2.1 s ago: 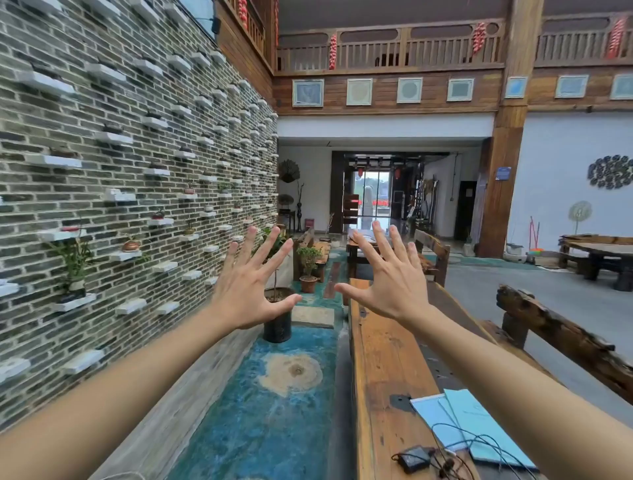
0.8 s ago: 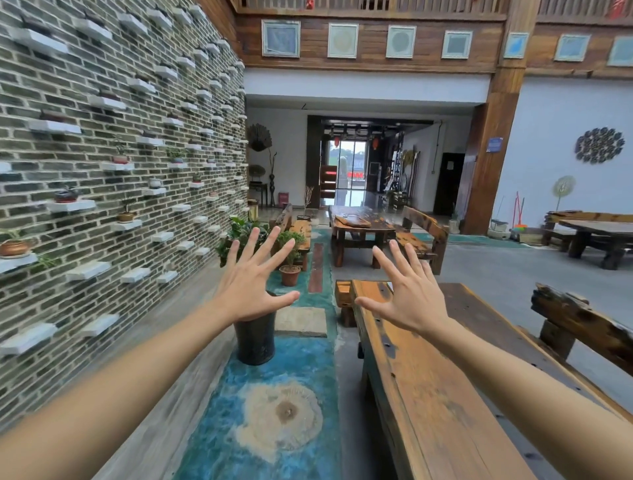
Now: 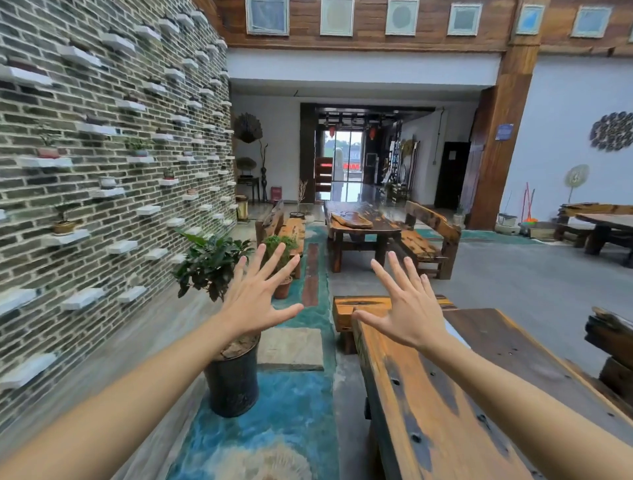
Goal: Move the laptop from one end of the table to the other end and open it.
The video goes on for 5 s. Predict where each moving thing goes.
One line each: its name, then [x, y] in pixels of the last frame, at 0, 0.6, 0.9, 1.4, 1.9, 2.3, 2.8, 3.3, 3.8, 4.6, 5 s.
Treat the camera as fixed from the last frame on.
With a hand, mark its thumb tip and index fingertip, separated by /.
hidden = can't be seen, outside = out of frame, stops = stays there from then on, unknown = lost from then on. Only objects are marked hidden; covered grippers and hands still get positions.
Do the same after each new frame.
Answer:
silver HP laptop: [453, 333] [453, 333] [453, 333] [453, 333] [453, 333] [432, 332] [431, 338] [427, 338] [421, 333] [412, 372] [407, 425]
left hand: [302, 304]/[297, 254] [304, 257]/[302, 232] [324, 259]/[323, 237] [371, 265]/[373, 253] [409, 287]/[411, 281] [420, 303]/[418, 302] [415, 311]/[419, 313] [408, 309]/[417, 311] [404, 304]/[414, 306] [401, 329]/[414, 333] [404, 367]/[419, 375]
right hand: [355, 309]/[374, 257] [346, 263]/[359, 240] [359, 270]/[371, 250] [394, 287]/[408, 276] [428, 312]/[449, 317] [443, 326]/[461, 347] [451, 336]/[448, 340] [442, 338]/[446, 346] [429, 330]/[437, 337] [408, 374]/[417, 384] [390, 428]/[403, 444]

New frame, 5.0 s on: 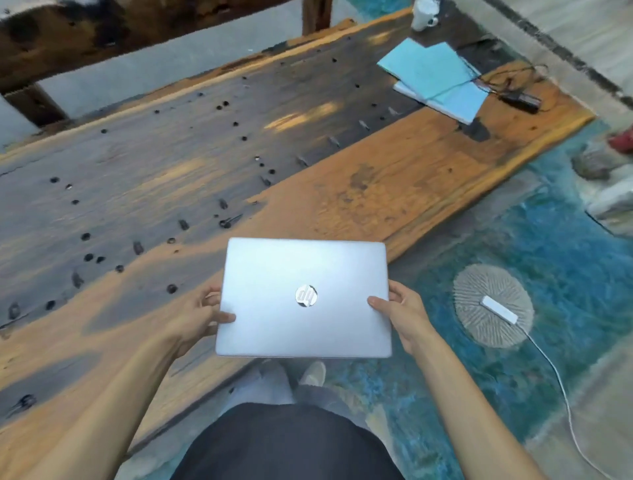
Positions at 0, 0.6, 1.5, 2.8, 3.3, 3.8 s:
silver HP laptop: [306, 296] [399, 224] [395, 147] [384, 147] [388, 138] [384, 138]
left hand: [231, 321]/[231, 294] [341, 231]/[341, 212] [364, 170]/[350, 161] [358, 170]/[345, 168] [366, 159]/[349, 158] [357, 176]/[355, 174]
right hand: [369, 301]/[374, 282] [456, 232]/[458, 219] [434, 131]/[433, 124] [417, 128]/[417, 121] [411, 131]/[408, 106] [410, 167]/[379, 146]

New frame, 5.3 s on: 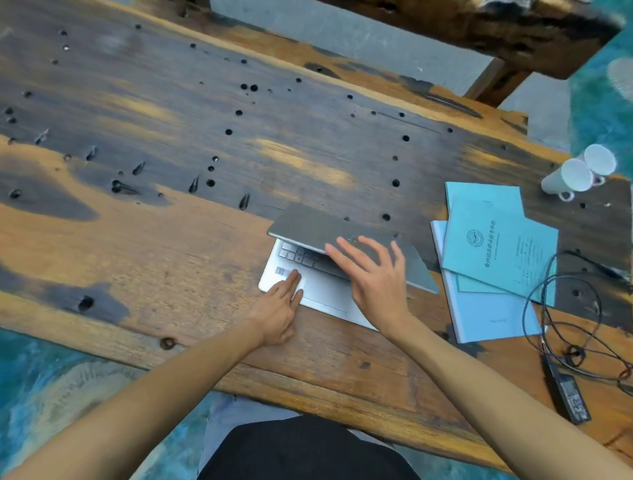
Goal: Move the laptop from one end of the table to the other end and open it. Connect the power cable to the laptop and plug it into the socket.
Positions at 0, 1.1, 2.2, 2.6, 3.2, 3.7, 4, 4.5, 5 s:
silver HP laptop: [336, 265] [352, 229] [352, 228] [352, 228] [354, 226] [349, 223] stops
left hand: [293, 325]/[299, 285] [290, 293]/[320, 272] [287, 290]/[309, 271] [289, 291]/[309, 272] [288, 298]/[308, 279] [299, 290]/[312, 251] [313, 307]/[328, 262] [364, 387]/[379, 336] [470, 421]/[480, 371]
right hand: [366, 268]/[337, 241] [365, 155]/[379, 124] [371, 156]/[377, 137] [368, 156]/[377, 133] [373, 171]/[389, 142] [362, 226]/[391, 195] [368, 288]/[410, 262] [433, 416]/[474, 393] [536, 466]/[572, 448]

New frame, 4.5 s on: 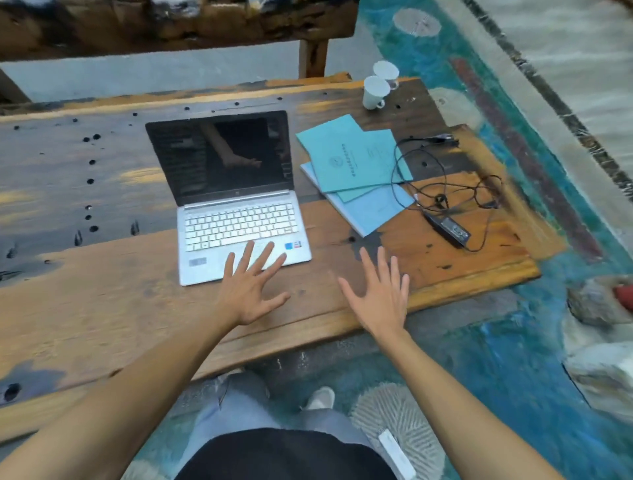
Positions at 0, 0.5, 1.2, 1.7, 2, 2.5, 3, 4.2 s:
black power cable with adapter: [442, 206] [442, 206] [442, 206] [442, 206] [433, 216] [432, 222] [438, 196] [439, 182]
left hand: [287, 291]/[282, 252] [370, 266]/[364, 234] [411, 159]/[405, 141] [402, 123]/[395, 114] [413, 126]/[412, 121] [421, 134]/[422, 135] [390, 115]/[387, 114] [281, 204]/[275, 207]
right hand: [343, 278]/[365, 249] [426, 269]/[445, 246] [454, 179]/[456, 169] [455, 142]/[454, 141] [455, 139]/[461, 133] [451, 135]/[451, 137] [450, 116]/[451, 114] [399, 47]/[403, 41]

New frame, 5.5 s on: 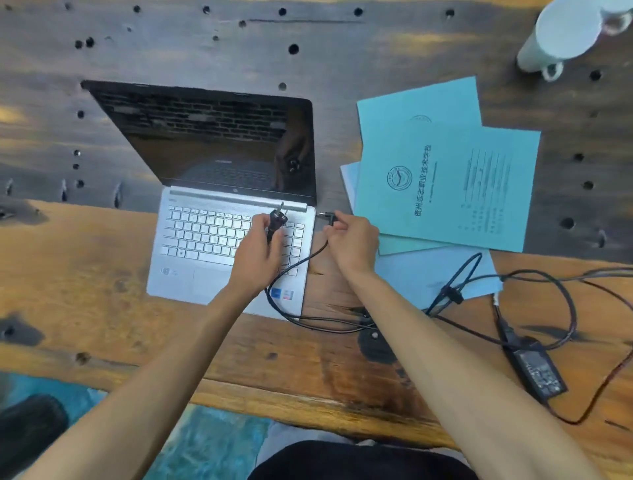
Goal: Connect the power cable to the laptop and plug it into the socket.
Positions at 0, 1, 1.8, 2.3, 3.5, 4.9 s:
left hand: [281, 229]/[274, 229] [285, 229]/[280, 230] [288, 231]/[280, 215] [289, 232]/[280, 212] [290, 234]/[277, 210] [287, 238]/[278, 231]
right hand: [329, 226]/[337, 213] [328, 229]/[335, 214] [323, 230]/[329, 216] [323, 237]/[339, 215] [325, 240]/[337, 221] [338, 231]/[331, 221]

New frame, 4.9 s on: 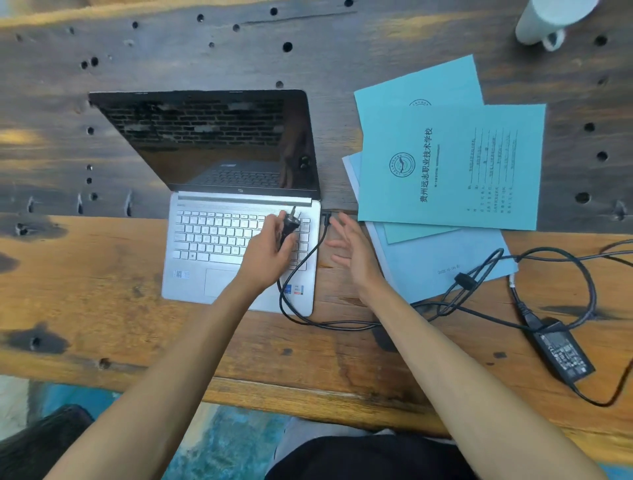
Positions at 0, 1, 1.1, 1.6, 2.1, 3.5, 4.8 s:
black power cable with adapter: [514, 307] [580, 466] outside outside outside outside outside
left hand: [293, 233]/[284, 227] [351, 392]/[350, 374] [401, 419]/[414, 396] [558, 449]/[573, 456] [582, 423]/[578, 404] outside outside
right hand: [343, 222]/[336, 213] [336, 442]/[349, 394] [385, 452]/[405, 403] outside outside outside outside

